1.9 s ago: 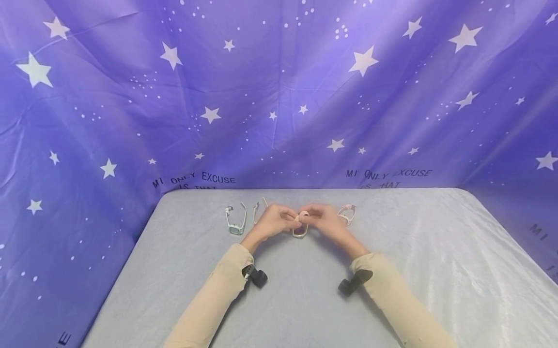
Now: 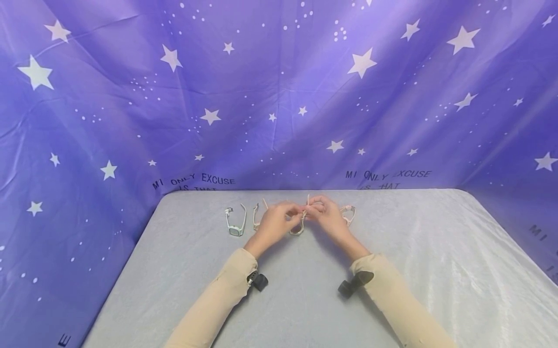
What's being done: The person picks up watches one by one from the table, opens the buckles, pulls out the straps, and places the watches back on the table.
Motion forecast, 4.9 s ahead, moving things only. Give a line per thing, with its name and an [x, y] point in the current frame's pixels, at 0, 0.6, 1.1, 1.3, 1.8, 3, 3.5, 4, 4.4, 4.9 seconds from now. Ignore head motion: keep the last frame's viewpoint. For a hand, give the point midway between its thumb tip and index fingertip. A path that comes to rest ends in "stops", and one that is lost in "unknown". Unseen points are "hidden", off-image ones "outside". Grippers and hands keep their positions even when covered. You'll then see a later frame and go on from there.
right hand: [311, 207] [309, 208] [308, 209] [308, 209] [308, 209] [308, 208] [301, 216] stops

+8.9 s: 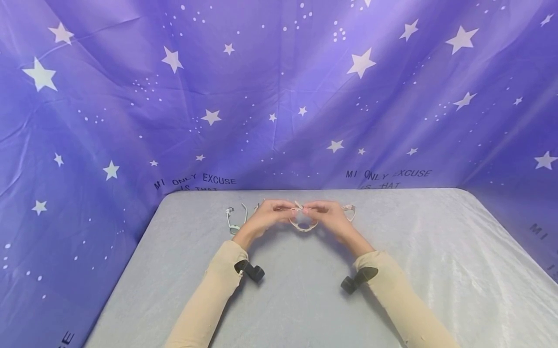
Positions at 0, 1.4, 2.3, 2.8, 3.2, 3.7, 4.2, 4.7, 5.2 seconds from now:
left hand: [300, 213] [296, 210] [294, 207] [296, 203] [297, 196] [298, 199] [296, 204] stops
right hand: [307, 210] [310, 210] [313, 206] [311, 203] [312, 197] [309, 196] [307, 199] [303, 201] [300, 201]

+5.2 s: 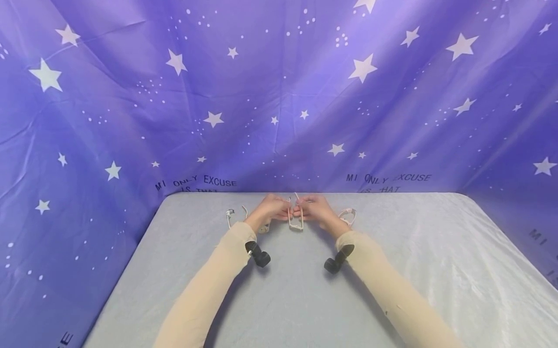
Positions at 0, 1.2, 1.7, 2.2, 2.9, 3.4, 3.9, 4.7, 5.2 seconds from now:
left hand: [296, 207] [290, 208] [289, 211] [288, 211] [292, 210] [305, 200] [326, 202] [342, 211] [346, 215]
right hand: [300, 204] [302, 207] [302, 207] [302, 207] [301, 205] [311, 197] [345, 194] [360, 212] [356, 216]

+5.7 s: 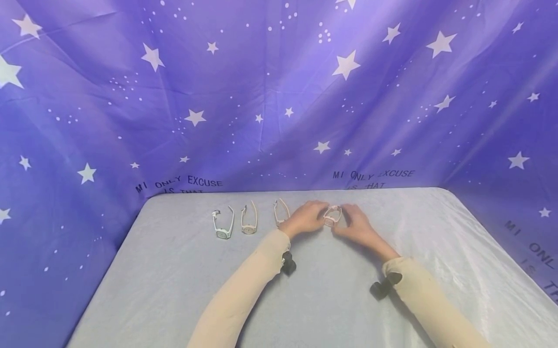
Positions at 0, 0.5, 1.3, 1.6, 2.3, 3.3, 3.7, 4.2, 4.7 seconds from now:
pink wristwatch: [331, 217] [329, 218] [327, 218] [324, 212] [311, 207] [311, 214] stops
left hand: [332, 213] [331, 219] [328, 218] [327, 213] [314, 203] [313, 211] stops
right hand: [341, 218] [337, 220] [336, 219] [333, 213] [320, 207] [320, 214] stops

